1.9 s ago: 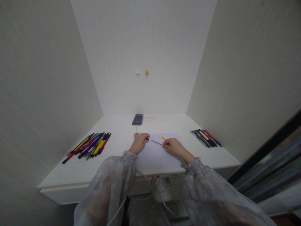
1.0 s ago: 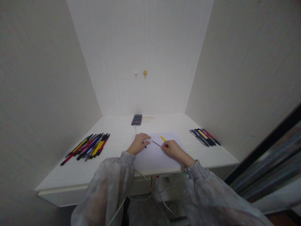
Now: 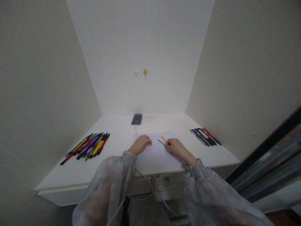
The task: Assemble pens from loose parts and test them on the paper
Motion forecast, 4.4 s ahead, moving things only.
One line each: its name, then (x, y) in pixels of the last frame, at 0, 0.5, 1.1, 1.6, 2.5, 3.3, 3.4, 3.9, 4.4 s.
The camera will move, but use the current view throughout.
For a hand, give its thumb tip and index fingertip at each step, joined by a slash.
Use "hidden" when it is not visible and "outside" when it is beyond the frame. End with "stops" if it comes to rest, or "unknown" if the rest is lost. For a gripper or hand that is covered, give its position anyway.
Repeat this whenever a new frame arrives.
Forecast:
yellow pen barrel: (164, 138) (164, 138) (164, 138) (167, 142) (173, 143) (172, 142) stops
left hand: (152, 144)/(152, 145) (153, 142)/(154, 140) (156, 148)/(155, 147) (150, 139)/(149, 139) (141, 141)/(141, 139) (139, 133)/(138, 134) (139, 133)/(138, 135) (141, 133)/(138, 137) (146, 142)/(142, 144)
right hand: (167, 145)/(167, 147) (161, 146)/(163, 146) (163, 145)/(163, 146) (166, 138)/(167, 139) (173, 143)/(174, 143) (161, 132)/(162, 136) (160, 133)/(161, 137) (169, 127)/(169, 132) (152, 145)/(156, 146)

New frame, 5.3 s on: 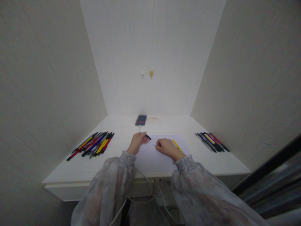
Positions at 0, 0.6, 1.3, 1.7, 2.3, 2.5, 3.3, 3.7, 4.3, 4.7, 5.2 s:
black pen grip tip: (148, 137) (148, 136) (149, 136) (151, 137) (156, 140) (154, 135) (150, 132) (151, 133) (155, 141) (153, 137) (147, 145)
thin black ink refill: (164, 150) (164, 150) (164, 150) (164, 150) (164, 150) (164, 150) (163, 145) (163, 145) (162, 143) (161, 144) (160, 140)
small metal pen spring: (154, 145) (155, 139) (155, 139) (156, 139) hidden hidden hidden hidden hidden hidden hidden
left hand: (147, 132)/(147, 136) (146, 132)/(147, 135) (148, 132)/(148, 135) (149, 133)/(148, 136) (157, 144)/(158, 142) (155, 141)/(155, 139) (153, 136)/(153, 136) (153, 137)/(152, 136) (154, 141)/(155, 139) (152, 136)/(152, 133) (153, 138)/(154, 137)
right hand: (158, 147)/(158, 147) (158, 141)/(158, 142) (158, 141)/(158, 142) (159, 141)/(158, 142) (159, 137)/(159, 137) (162, 135)/(160, 134) (164, 145)/(165, 145) (165, 145)/(166, 145) (161, 140)/(159, 141) (159, 141)/(158, 141) (158, 138)/(159, 137)

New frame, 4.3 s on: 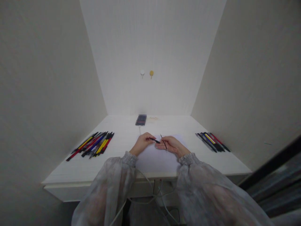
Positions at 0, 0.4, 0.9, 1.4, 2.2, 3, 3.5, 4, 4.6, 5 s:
black pen grip tip: (156, 141) (154, 137) (148, 145) (147, 148) (145, 145) (145, 147) (145, 137) (148, 137) (154, 139) (155, 139)
thin black ink refill: (164, 143) (163, 144) (163, 140) (160, 142) (158, 141) (159, 142) (159, 142) (156, 142) (158, 142) (159, 139)
left hand: (155, 142)/(156, 139) (153, 136)/(152, 133) (154, 138)/(155, 137) (156, 139)/(156, 140) (151, 133)/(150, 135) (155, 137)/(155, 138) (146, 132)/(144, 127) (147, 132)/(145, 128) (153, 135)/(150, 132) (154, 137)/(151, 137)
right hand: (161, 141)/(160, 141) (160, 141)/(159, 141) (159, 138)/(160, 137) (157, 140)/(158, 139) (157, 141)/(157, 141) (157, 141)/(157, 140) (157, 141)/(157, 142) (156, 142)/(156, 144) (156, 143)/(157, 142) (157, 141)/(156, 140)

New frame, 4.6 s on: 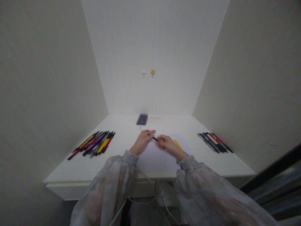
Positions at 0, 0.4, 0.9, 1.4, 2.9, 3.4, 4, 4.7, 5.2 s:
yellow pen barrel: (178, 144) (178, 144) (178, 144) (178, 144) (175, 130) (174, 133) (166, 136) (164, 139) (164, 138)
thin black ink refill: (159, 141) (159, 139) (160, 139) (160, 141) (159, 133) (160, 136) hidden hidden hidden
left hand: (153, 135)/(150, 132) (155, 137)/(152, 137) (155, 138)/(152, 136) (156, 143)/(155, 141) (156, 140)/(154, 138) (156, 141)/(155, 139) (155, 140)/(155, 138) stops
right hand: (157, 143)/(157, 142) (158, 141)/(157, 139) (160, 140)/(158, 139) (163, 141)/(158, 138) (177, 133)/(176, 133) (177, 134)/(174, 134) (168, 136)/(166, 136) (164, 138)/(164, 139) (164, 138)/(165, 140)

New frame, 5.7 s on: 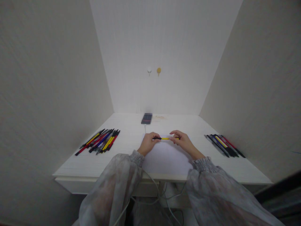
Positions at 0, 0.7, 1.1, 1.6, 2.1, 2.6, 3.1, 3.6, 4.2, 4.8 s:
yellow pen barrel: (171, 139) (170, 137) (170, 139) (170, 138) (170, 137) (170, 136) (172, 130) (179, 132) (179, 132) (172, 130)
black pen grip tip: (158, 139) (157, 137) (157, 138) (157, 137) (157, 137) (158, 140) (165, 141) (171, 141) (170, 142) (165, 140)
left hand: (160, 140)/(160, 138) (160, 140)/(160, 137) (160, 140)/(160, 138) (160, 139)/(160, 137) (160, 139)/(160, 137) (162, 142)/(160, 140) (164, 141)/(163, 139) (160, 137)/(161, 138) (162, 138)/(162, 140) (166, 145)/(165, 143)
right hand: (170, 138)/(170, 137) (170, 137)/(171, 139) (170, 138)/(170, 140) (171, 136)/(171, 139) (170, 138)/(171, 138) (170, 133)/(171, 135) (175, 123)/(172, 124) (185, 124)/(183, 125) (184, 125)/(182, 125) (179, 123)/(174, 124)

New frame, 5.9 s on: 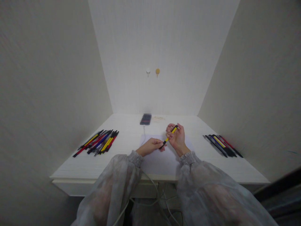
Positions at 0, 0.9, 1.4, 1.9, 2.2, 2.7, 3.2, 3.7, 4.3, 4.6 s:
yellow pen barrel: (172, 133) (165, 127) (168, 126) (169, 126) (169, 127) (170, 126) (169, 127) (168, 129) (164, 128) (168, 126)
black pen grip tip: (163, 145) (161, 139) (161, 136) (162, 136) (161, 137) (159, 135) (159, 135) (159, 137) (161, 143) (162, 138)
left hand: (164, 144)/(167, 147) (163, 141)/(162, 145) (162, 140)/(161, 141) (162, 141)/(161, 144) (162, 141)/(160, 144) (159, 136)/(160, 140) (159, 136)/(158, 139) (160, 140)/(156, 139) (163, 141)/(164, 143) (159, 134)/(161, 135)
right hand: (176, 124)/(171, 126) (160, 134)/(160, 136) (162, 130)/(161, 134) (163, 131)/(162, 132) (163, 131)/(162, 133) (164, 130)/(163, 128) (163, 131)/(162, 130) (161, 131)/(163, 134) (160, 133)/(161, 136) (162, 131)/(162, 133)

